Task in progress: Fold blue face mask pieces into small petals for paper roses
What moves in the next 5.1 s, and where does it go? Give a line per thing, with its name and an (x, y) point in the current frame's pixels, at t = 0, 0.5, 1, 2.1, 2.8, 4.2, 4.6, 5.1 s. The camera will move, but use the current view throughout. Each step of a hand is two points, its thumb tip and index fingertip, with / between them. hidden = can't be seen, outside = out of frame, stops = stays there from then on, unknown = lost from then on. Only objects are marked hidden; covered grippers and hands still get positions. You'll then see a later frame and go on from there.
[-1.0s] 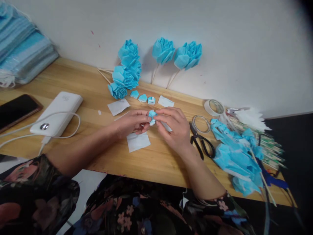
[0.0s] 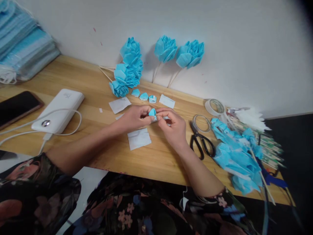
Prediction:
blue mask petal piece: (153, 114) (154, 115) (155, 114) (160, 106) (162, 112) (152, 119) (152, 116) (154, 119)
left hand: (157, 119)/(149, 119) (156, 115)/(153, 114) (153, 116)/(151, 120) (156, 109)/(148, 111) (156, 111)/(148, 113) (155, 116)/(153, 104) (153, 109)/(147, 101) (157, 115)/(153, 103)
right hand: (158, 117)/(156, 119) (161, 116)/(159, 119) (158, 117)/(157, 122) (167, 110)/(166, 107) (163, 114)/(167, 106) (155, 117)/(158, 103) (156, 116)/(158, 103) (158, 114)/(156, 115)

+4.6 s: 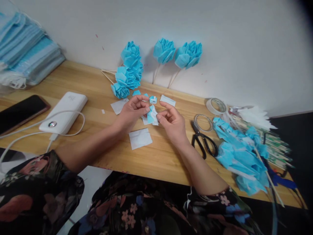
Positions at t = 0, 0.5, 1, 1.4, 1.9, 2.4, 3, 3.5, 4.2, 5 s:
blue mask petal piece: (152, 116) (154, 119) (156, 119) (159, 117) (158, 109) (158, 110) (156, 106) (154, 108) (158, 112) (156, 111)
left hand: (153, 109)/(147, 101) (157, 115)/(153, 103) (155, 109)/(154, 102) (157, 119)/(153, 117) (152, 112)/(149, 116) (152, 111)/(150, 115) (155, 116)/(147, 120) (149, 119)/(145, 120) (151, 118)/(148, 121) (154, 117)/(145, 121)
right hand: (156, 115)/(158, 103) (158, 114)/(156, 115) (161, 112)/(160, 115) (162, 112)/(162, 110) (171, 107)/(166, 117) (160, 113)/(163, 119) (158, 114)/(157, 118) (157, 117)/(157, 122) (162, 114)/(164, 120) (160, 115)/(162, 120)

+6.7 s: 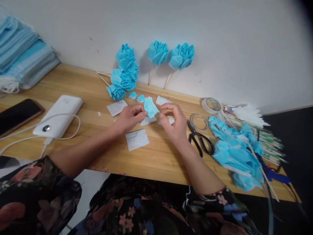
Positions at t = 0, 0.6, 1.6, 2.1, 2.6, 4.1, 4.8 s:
blue mask petal piece: (151, 108) (150, 109) (150, 106) (146, 101) (157, 143) stops
left hand: (148, 114)/(142, 119) (149, 115)/(142, 121) (146, 113)/(139, 118) (144, 109)/(137, 116) (153, 128)/(153, 132) (88, 114)/(95, 114) (87, 114)/(97, 111)
right hand: (160, 114)/(160, 110) (159, 114)/(157, 115) (165, 108)/(164, 110) (175, 102)/(172, 105) (171, 103)/(170, 105) (141, 119)/(134, 117) (104, 106)/(109, 113)

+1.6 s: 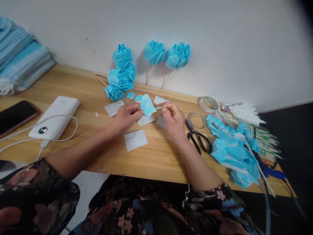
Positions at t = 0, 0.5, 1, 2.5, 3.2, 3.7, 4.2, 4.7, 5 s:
blue mask petal piece: (148, 106) (143, 101) (155, 142) stops
left hand: (144, 113)/(137, 118) (141, 109)/(135, 116) (151, 128)/(151, 131) (86, 115)/(93, 115) (85, 115)/(94, 112) (86, 115)/(95, 111) (80, 114)/(90, 109) (81, 113)/(91, 111) (81, 114)/(91, 111)
right hand: (163, 107)/(161, 110) (172, 102)/(170, 105) (169, 103)/(167, 105) (139, 119)/(132, 117) (102, 107)/(107, 114) (101, 109)/(103, 112) (100, 107)/(102, 110) (99, 112)/(101, 115) (100, 116)/(102, 114)

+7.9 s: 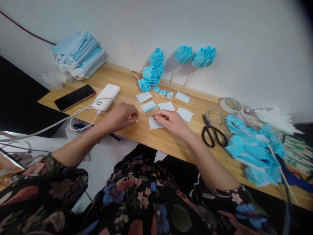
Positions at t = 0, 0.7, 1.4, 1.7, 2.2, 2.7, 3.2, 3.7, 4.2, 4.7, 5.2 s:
small white tape piece: (137, 121) (149, 109) (162, 96) (166, 99) (169, 101) (173, 103) (171, 106) (169, 106) stops
left hand: (136, 116)/(134, 118) (136, 119)/(132, 122) (160, 95)/(158, 99) (164, 97)/(162, 102) (170, 97)/(166, 102) (169, 99)/(167, 104) (171, 100)/(169, 109) (174, 106)/(168, 111) (170, 106)/(167, 109) (171, 105)/(168, 109) (168, 105)/(164, 109)
right hand: (155, 117)/(153, 120) (151, 120)/(149, 121) (168, 99)/(164, 98) (169, 101)/(165, 101) (172, 103)/(169, 102) (176, 102)/(173, 104) (176, 104)/(170, 106) (174, 107)/(167, 107) (176, 106)/(171, 103) (172, 108)/(172, 111) (171, 109)/(169, 111)

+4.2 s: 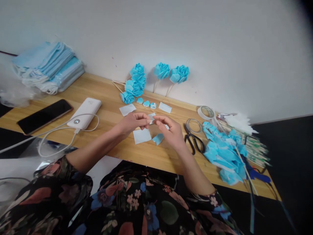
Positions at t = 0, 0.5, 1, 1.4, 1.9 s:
small white tape piece: (152, 121) (152, 121) (150, 122) (115, 101) (113, 103)
left hand: (152, 122)/(149, 125) (152, 121)/(150, 124) (150, 121)/(147, 124) (112, 99)/(112, 102) (110, 101)/(110, 100)
right hand: (157, 122)/(152, 119) (153, 124)/(154, 126) (153, 124)/(151, 126) (170, 127)/(166, 126) (181, 130)/(178, 128)

